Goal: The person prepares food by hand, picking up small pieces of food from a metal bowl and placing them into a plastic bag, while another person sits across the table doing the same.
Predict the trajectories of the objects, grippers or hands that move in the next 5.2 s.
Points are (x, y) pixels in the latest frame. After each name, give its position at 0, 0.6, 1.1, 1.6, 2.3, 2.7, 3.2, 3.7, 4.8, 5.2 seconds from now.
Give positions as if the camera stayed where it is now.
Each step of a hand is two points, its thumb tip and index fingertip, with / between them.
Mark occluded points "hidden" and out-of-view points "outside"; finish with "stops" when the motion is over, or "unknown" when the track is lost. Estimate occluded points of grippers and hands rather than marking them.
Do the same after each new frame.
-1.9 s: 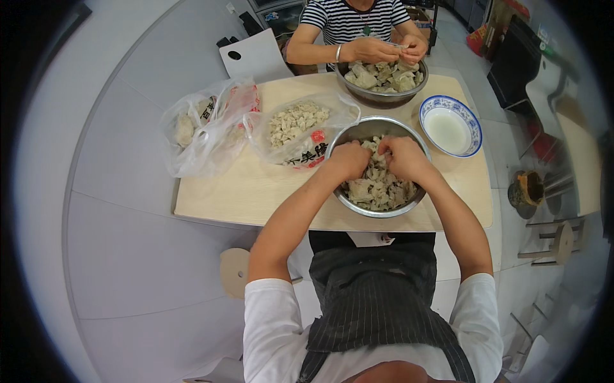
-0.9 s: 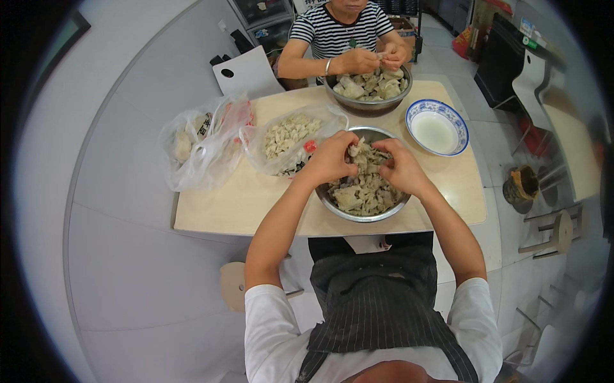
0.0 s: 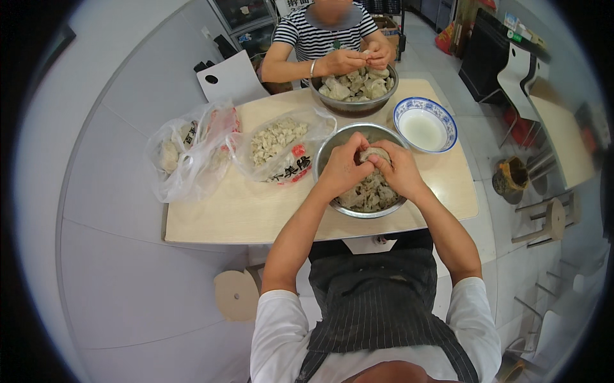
beige spongy food chunk: (374, 155) (367, 163) (365, 165) (369, 166) (384, 148) (383, 154) (386, 159) (373, 157) stops
left hand: (373, 161)/(365, 152) (364, 170)/(355, 167) (360, 181)/(358, 177) (356, 190)/(352, 185) (362, 169)/(355, 153) (342, 154)/(339, 150) (343, 154)/(338, 148) (349, 154)/(345, 150) (345, 148)/(341, 146) (357, 155)/(359, 148)
right hand: (370, 157)/(371, 147) (372, 147)/(366, 153) (370, 134)/(359, 144) (378, 125)/(365, 140) (371, 154)/(376, 142) (372, 158)/(371, 149) (376, 161)/(376, 153) (368, 164)/(368, 154) (368, 160)/(375, 153) (363, 161)/(365, 151)

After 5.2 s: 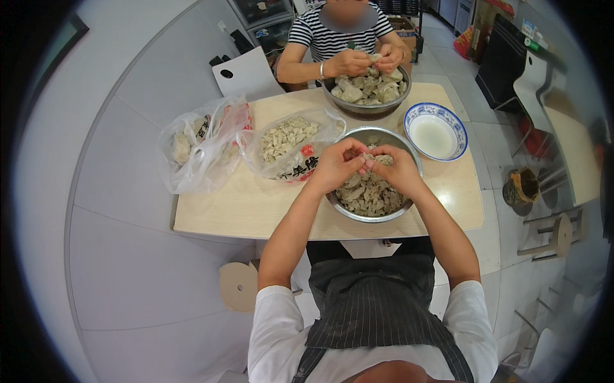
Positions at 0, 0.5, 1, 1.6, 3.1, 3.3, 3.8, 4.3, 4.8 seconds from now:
beige spongy food chunk: (379, 160) (376, 159) (379, 158) (388, 162) (392, 164) (383, 161) (394, 149) (394, 159) (382, 160)
left hand: (364, 159)/(366, 152) (366, 170)/(363, 166) (371, 168)/(365, 160) (356, 152)/(352, 150) (351, 143)/(350, 139) (372, 157)/(371, 158) (369, 157)/(365, 148) (349, 157)/(346, 154) (367, 158)/(364, 155)
right hand: (369, 165)/(372, 155) (374, 156)/(376, 154) (374, 166)/(374, 150) (379, 165)/(382, 159) (382, 169)/(387, 161) (371, 162)/(377, 157) (385, 150)/(386, 147) (383, 162)/(385, 155) (374, 166)/(379, 155)

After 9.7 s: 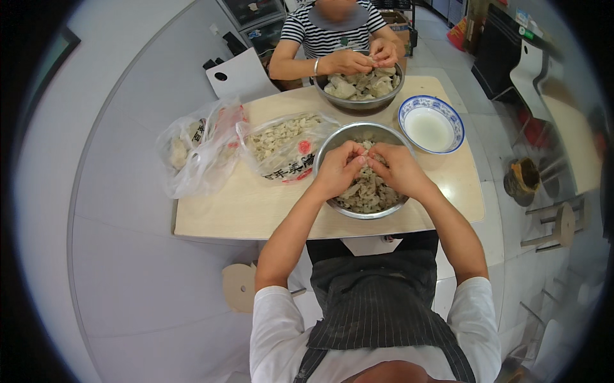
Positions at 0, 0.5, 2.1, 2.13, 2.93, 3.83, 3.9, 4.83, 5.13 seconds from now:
beige spongy food chunk: hidden hidden hidden hidden (371, 152) (379, 163) (377, 160) (383, 167) (378, 164)
left hand: (365, 159)/(364, 159) (363, 163)/(365, 144) (351, 153)/(349, 149) (349, 155)/(348, 150) (362, 157)/(360, 154) (366, 164)/(358, 162) (366, 161)/(359, 159) (345, 153)/(346, 150) (365, 169)/(365, 159)
right hand: (369, 162)/(373, 158) (377, 162)/(371, 157) (366, 143)/(365, 134) (367, 146)/(364, 138) (365, 163)/(365, 150) (369, 171)/(375, 155) (369, 169)/(375, 153) (375, 174)/(376, 161) (370, 171)/(376, 154)

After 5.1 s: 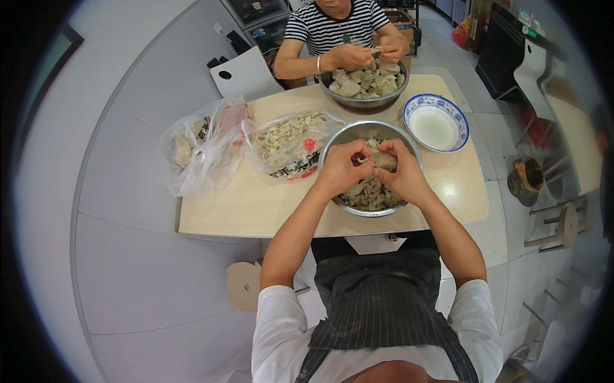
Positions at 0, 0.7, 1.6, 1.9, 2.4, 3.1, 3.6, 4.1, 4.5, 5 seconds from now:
beige spongy food chunk: (383, 162) (380, 159) (382, 160) (381, 162) (387, 165) (382, 163) (383, 163) (381, 164) (382, 157) (381, 149)
left hand: (369, 167)/(370, 157) (365, 157)/(363, 153) (363, 153)/(360, 150) (371, 161)/(368, 155) (356, 153)/(355, 148) (373, 167)/(370, 159) (370, 167)/(367, 159) (368, 164)/(362, 162) (365, 165)/(362, 155) (374, 162)/(368, 161)
right hand: (375, 168)/(381, 152) (375, 166)/(379, 154) (377, 167)/(379, 156) (374, 169)/(379, 158) (380, 170)/(382, 160) (377, 168)/(381, 156) (380, 169)/(381, 158) (381, 162)/(384, 156) (378, 163)/(385, 152) (378, 153)/(381, 146)

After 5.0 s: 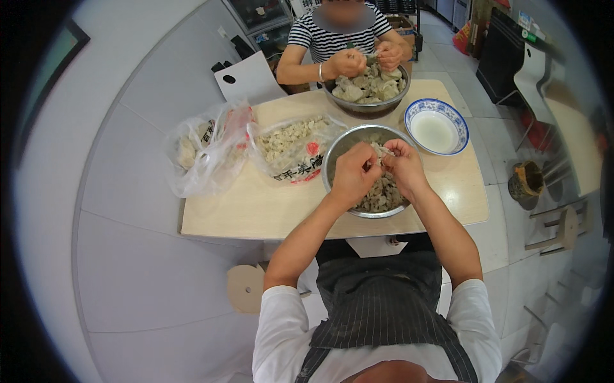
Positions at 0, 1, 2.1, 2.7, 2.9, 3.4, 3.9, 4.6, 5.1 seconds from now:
beige spongy food chunk: (383, 152) (397, 146) (380, 162) (378, 157) hidden hidden hidden hidden hidden
beige spongy food chunk: hidden hidden hidden hidden hidden (367, 166) (371, 173) (385, 163) (380, 170)
left hand: (376, 165)/(370, 164) (371, 169)/(367, 165) (369, 164)/(366, 156) (371, 162)/(365, 157) (355, 169)/(355, 158) (364, 171)/(365, 162) (365, 171)/(365, 163) (356, 161)/(355, 156) (361, 164)/(360, 160)
right hand: (380, 156)/(382, 149) (388, 152)/(390, 146) (381, 167)/(382, 163) (378, 154)/(380, 159) (378, 165)/(382, 161) (375, 176)/(374, 159) (379, 179)/(373, 162) (375, 168)/(374, 163) (377, 177)/(379, 166)

